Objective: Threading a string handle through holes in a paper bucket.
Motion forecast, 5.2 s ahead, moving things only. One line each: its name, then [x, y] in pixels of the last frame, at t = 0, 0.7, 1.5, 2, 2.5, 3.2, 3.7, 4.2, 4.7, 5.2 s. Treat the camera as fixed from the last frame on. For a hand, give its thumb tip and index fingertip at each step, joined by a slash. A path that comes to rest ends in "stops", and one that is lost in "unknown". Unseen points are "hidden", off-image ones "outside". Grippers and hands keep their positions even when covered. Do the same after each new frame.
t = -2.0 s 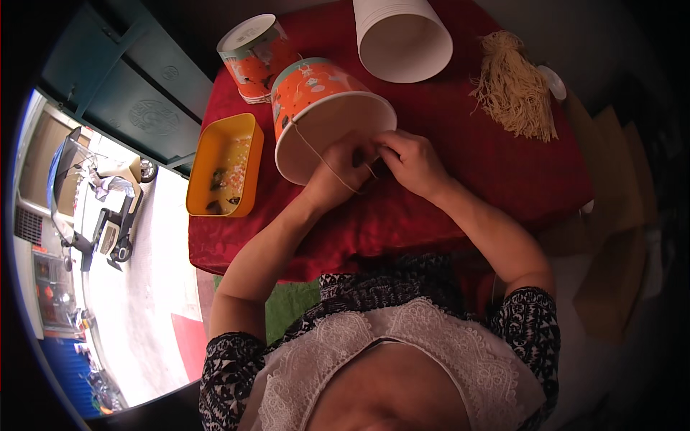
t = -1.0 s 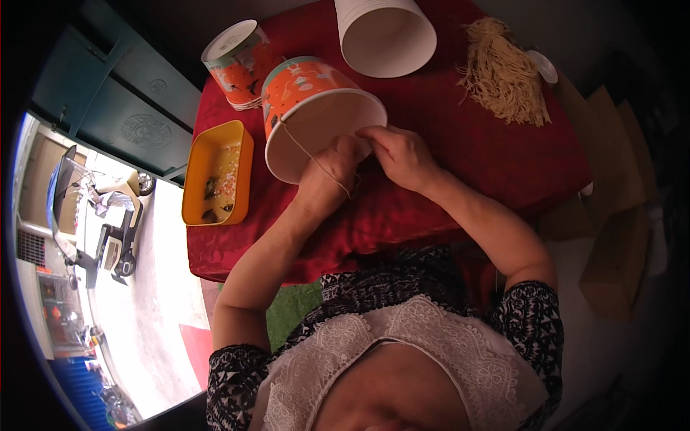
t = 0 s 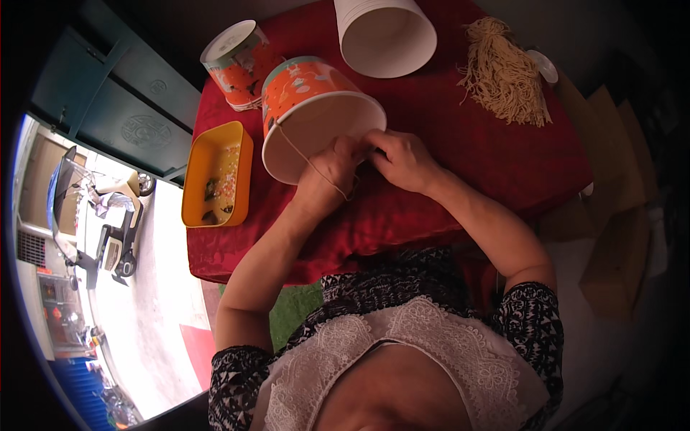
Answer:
orange printed paper bucket: [319, 116] [311, 120] [315, 117] [314, 117] [315, 118] [313, 117] [305, 129] stops
beige string: [326, 178] [318, 179] [324, 185] [328, 175] [337, 173] [336, 176] [335, 188] [341, 186] [336, 184] [336, 179]
left hand: [355, 160]/[350, 148] [347, 153]/[344, 151] [352, 155]/[352, 157] [360, 153]/[356, 156] [362, 163]/[360, 154] [360, 159]/[358, 151] [364, 155]/[363, 150] [361, 148]/[361, 152] [358, 146]/[361, 155] [350, 153]/[349, 150]
right hand: [371, 153]/[365, 146] [371, 162]/[372, 159] [379, 157]/[377, 158] [380, 157]/[377, 158] [377, 155]/[377, 152] [378, 141]/[379, 136] [376, 148]/[374, 140] [372, 154]/[373, 146] [368, 152]/[366, 145] [366, 151]/[366, 148]

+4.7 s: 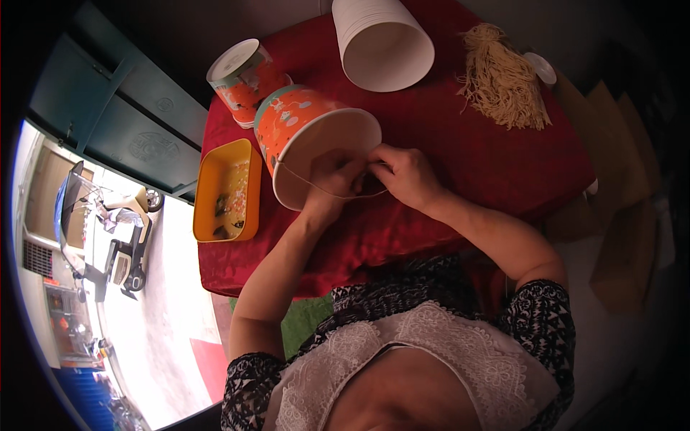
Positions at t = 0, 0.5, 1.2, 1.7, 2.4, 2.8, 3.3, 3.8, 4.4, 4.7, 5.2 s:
beige string: [343, 197] [342, 192] [342, 189] [342, 188] [345, 179] stops
left hand: [362, 160]/[365, 168] [355, 166]/[354, 163] [362, 177]/[362, 170] [363, 177]/[363, 172] [361, 174]/[361, 171] [361, 176]/[360, 172] [359, 174]/[357, 171] [363, 175]/[359, 168] [353, 170]/[350, 170] stops
right hand: [372, 165]/[370, 158] [370, 164]/[370, 161] [372, 167]/[373, 160] [374, 166]/[376, 158] [376, 171]/[377, 172] stops

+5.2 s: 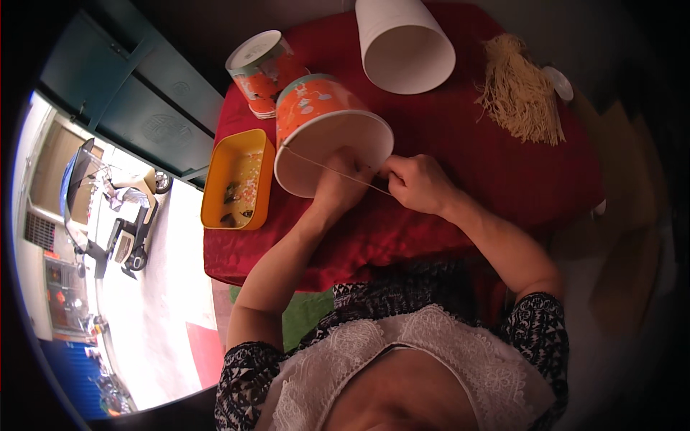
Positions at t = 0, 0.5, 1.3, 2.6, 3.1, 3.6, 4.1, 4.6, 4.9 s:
orange printed paper bucket: [329, 133] [333, 129] [276, 177] [297, 178] [290, 181] [191, 159] [169, 78] [222, 45] [244, 49]
beige string: [356, 180] [364, 191] [359, 235] [360, 221] [326, 207] [292, 192] [214, 115] hidden hidden
left hand: [365, 165]/[359, 168] [355, 202]/[361, 182] [217, 215]/[249, 171] [242, 207]/[279, 164] [255, 213]/[280, 172] [185, 218]/[174, 184] [176, 90]/[142, 94] [222, 56]/[199, 49] [247, 61]/[229, 43]
right hand: [390, 174]/[386, 171] [395, 134]/[400, 147] [380, 153]/[388, 143] [367, 219]/[366, 188] [332, 253]/[343, 252] [361, 227]/[355, 209] [434, 210]/[429, 210] [427, 216]/[425, 218] [425, 215]/[424, 216]

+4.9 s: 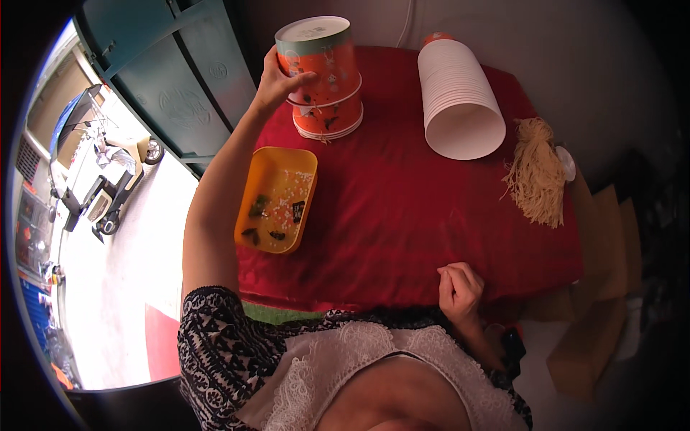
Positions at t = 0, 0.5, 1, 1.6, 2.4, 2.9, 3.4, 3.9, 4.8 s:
orange printed paper bucket: [319, 62] [324, 84] [324, 90] [322, 89] [334, 91] stops
orange printed paper bucket: [464, 128] [464, 128] [464, 128] [464, 128] [455, 124] [451, 125] [467, 157] [458, 189] [443, 203]
left hand: [316, 75]/[296, 46] [325, 99]/[308, 66] [325, 106]/[308, 73] [314, 115]/[299, 76] [417, 124]/[405, 122] [413, 121]/[409, 120] [408, 166]/[425, 139] [432, 236]/[417, 159] [440, 168]/[452, 144]
right hand: [445, 270]/[444, 271] [446, 272]/[445, 271] [447, 272]/[445, 272] [443, 271]/[443, 269] [484, 135]/[496, 131] [491, 134]/[494, 130] [515, 173]/[509, 161] [522, 208]/[492, 220] [451, 268]/[456, 263]

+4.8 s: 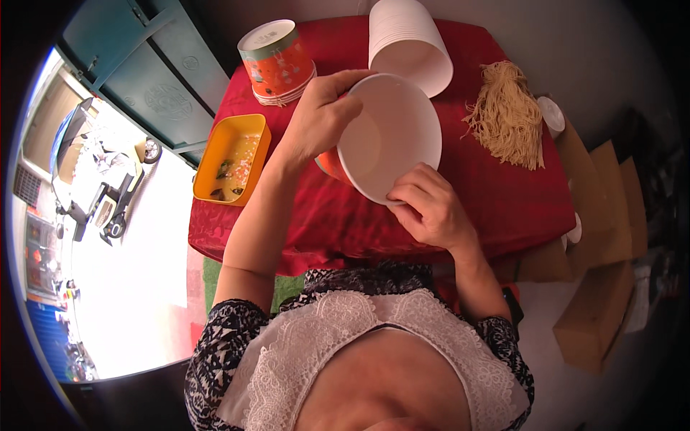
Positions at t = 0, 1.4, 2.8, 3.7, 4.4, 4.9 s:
orange printed paper bucket: [383, 140] [402, 136] [393, 119] [343, 133] stops
beige string: hidden hidden hidden hidden [469, 114] [441, 154]
left hand: [356, 99]/[374, 78] [397, 188]/[399, 178] [274, 146]/[271, 145] [214, 156]/[216, 144] [248, 166]/[257, 156] [363, 212]/[362, 189]
right hand: [394, 204]/[395, 196] [412, 191]/[417, 184] [423, 155]/[424, 149] [477, 135]/[472, 133] [455, 137]/[457, 138] [394, 199]/[393, 173]

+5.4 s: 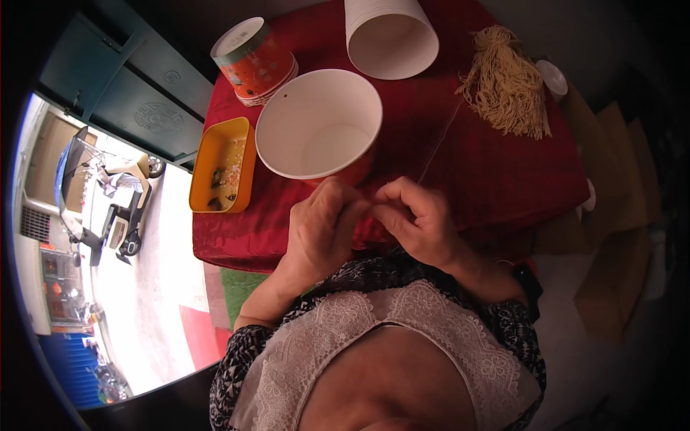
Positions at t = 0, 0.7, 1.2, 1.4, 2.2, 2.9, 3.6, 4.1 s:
beige string: [430, 159] [435, 155] [435, 153] [437, 151] [433, 153] [408, 139] [402, 131] [399, 134]
left hand: [361, 204]/[355, 202] [304, 180]/[300, 186] [298, 166]/[296, 165] [316, 142]/[330, 108] [341, 148]/[336, 148] [361, 147]/[363, 144] [362, 140]/[362, 143] [360, 140]/[357, 140]
right hand: [375, 209]/[377, 198] [376, 175]/[387, 185] [370, 168]/[381, 177] [368, 162]/[376, 170] [369, 168]/[371, 165] [402, 149]/[389, 149] [376, 141]/[375, 132] [374, 148]/[378, 145]

